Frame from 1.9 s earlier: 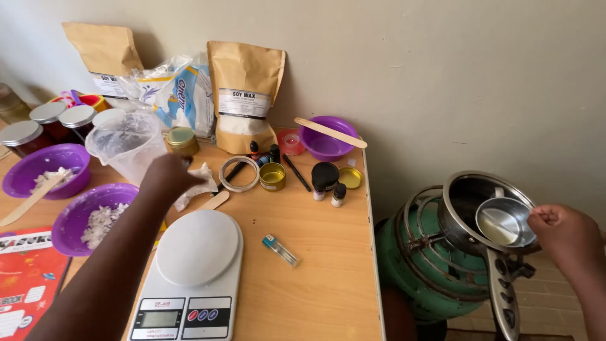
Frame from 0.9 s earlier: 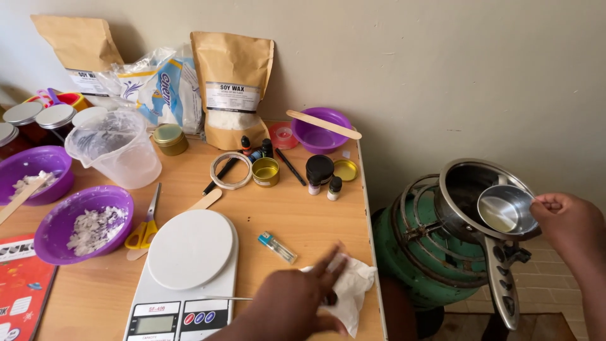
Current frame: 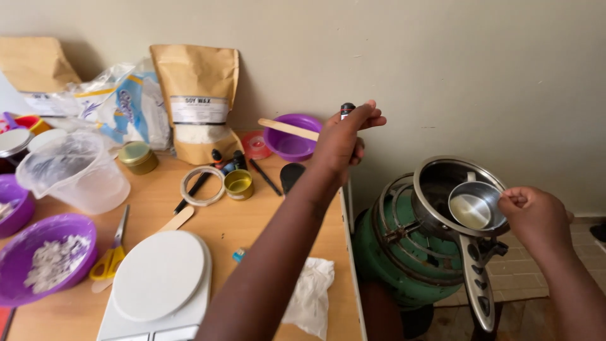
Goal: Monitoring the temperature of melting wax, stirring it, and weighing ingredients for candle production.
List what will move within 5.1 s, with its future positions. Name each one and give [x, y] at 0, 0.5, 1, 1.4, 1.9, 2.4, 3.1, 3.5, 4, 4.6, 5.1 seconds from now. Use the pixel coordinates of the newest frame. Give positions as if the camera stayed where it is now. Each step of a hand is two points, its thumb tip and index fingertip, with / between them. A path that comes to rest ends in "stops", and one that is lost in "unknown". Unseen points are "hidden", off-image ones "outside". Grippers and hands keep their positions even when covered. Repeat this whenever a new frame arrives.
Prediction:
digital probe thermometer: [347, 114] [359, 158] [366, 135] [363, 148] [410, 160] [395, 161] [381, 159] [384, 159] [394, 166] [401, 169] [407, 174]
small steel cup: [476, 207] [476, 206] [478, 207] [479, 208] [473, 205] [468, 197] [464, 197] [464, 197] [462, 196] stops
left hand: [371, 103]/[377, 114] [346, 127]/[358, 141] [356, 101]/[365, 116] [338, 122]/[366, 142] [409, 144]/[413, 159] [377, 150]/[389, 156] [374, 159]/[375, 155] [380, 158]/[371, 153] [398, 167]/[385, 161] [406, 170]/[392, 163] [412, 177]/[401, 163]
right hand: [500, 196]/[500, 201] [500, 199]/[502, 201] [501, 200]/[502, 202] [505, 203]/[506, 202] [495, 197]/[494, 199] [493, 190]/[491, 194] [488, 189]/[489, 193] [488, 188]/[491, 193] [487, 188]/[488, 193] [485, 188]/[485, 192] [483, 190]/[483, 194]

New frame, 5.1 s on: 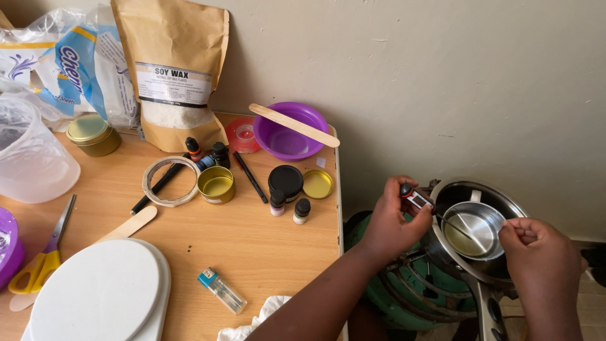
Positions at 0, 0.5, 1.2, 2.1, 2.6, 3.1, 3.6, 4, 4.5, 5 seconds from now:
left hand: [428, 208]/[416, 187] [430, 207]/[415, 185] [419, 207]/[427, 174] [427, 206]/[420, 176] [416, 205]/[419, 177] [419, 205]/[421, 177] [418, 207]/[423, 180] [422, 208]/[419, 177] stops
right hand: [506, 229]/[504, 233] [505, 228]/[505, 233] [504, 228]/[502, 232] [504, 230]/[499, 233] [502, 228]/[500, 230] [508, 233]/[507, 230] stops

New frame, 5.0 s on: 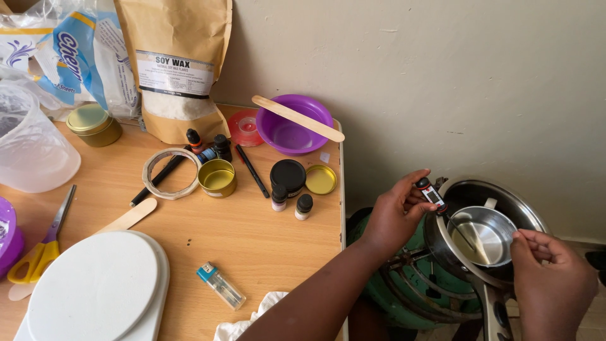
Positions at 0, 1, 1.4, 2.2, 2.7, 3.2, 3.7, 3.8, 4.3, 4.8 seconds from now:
digital probe thermometer: [433, 196] [441, 196] [443, 198] stops
left hand: [430, 205]/[427, 172] [428, 203]/[433, 172] [433, 206]/[442, 173] [436, 209]/[444, 175] [433, 210]/[444, 178] [433, 209]/[444, 176] [438, 208]/[443, 176] [434, 208]/[442, 176] [437, 209]/[443, 175] [435, 207]/[440, 180]
right hand: [521, 237]/[520, 235] [519, 237]/[519, 235] [517, 236]/[519, 233] [518, 237]/[516, 230] [522, 241]/[517, 232] [526, 252]/[517, 240] [516, 257]/[508, 244] [512, 254]/[507, 244] [506, 246]/[508, 236] [507, 244]/[506, 233]

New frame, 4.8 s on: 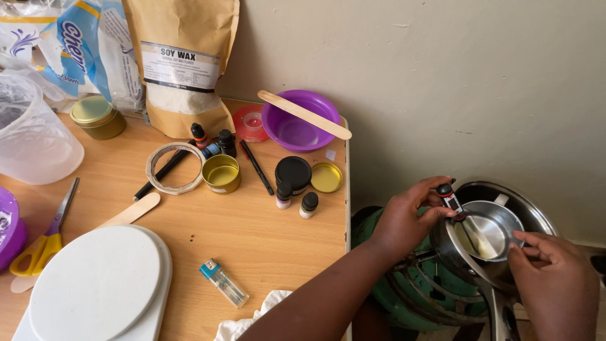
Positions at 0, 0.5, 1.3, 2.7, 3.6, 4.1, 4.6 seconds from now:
left hand: [444, 209]/[450, 181] [446, 209]/[452, 183] [437, 199]/[449, 184] stops

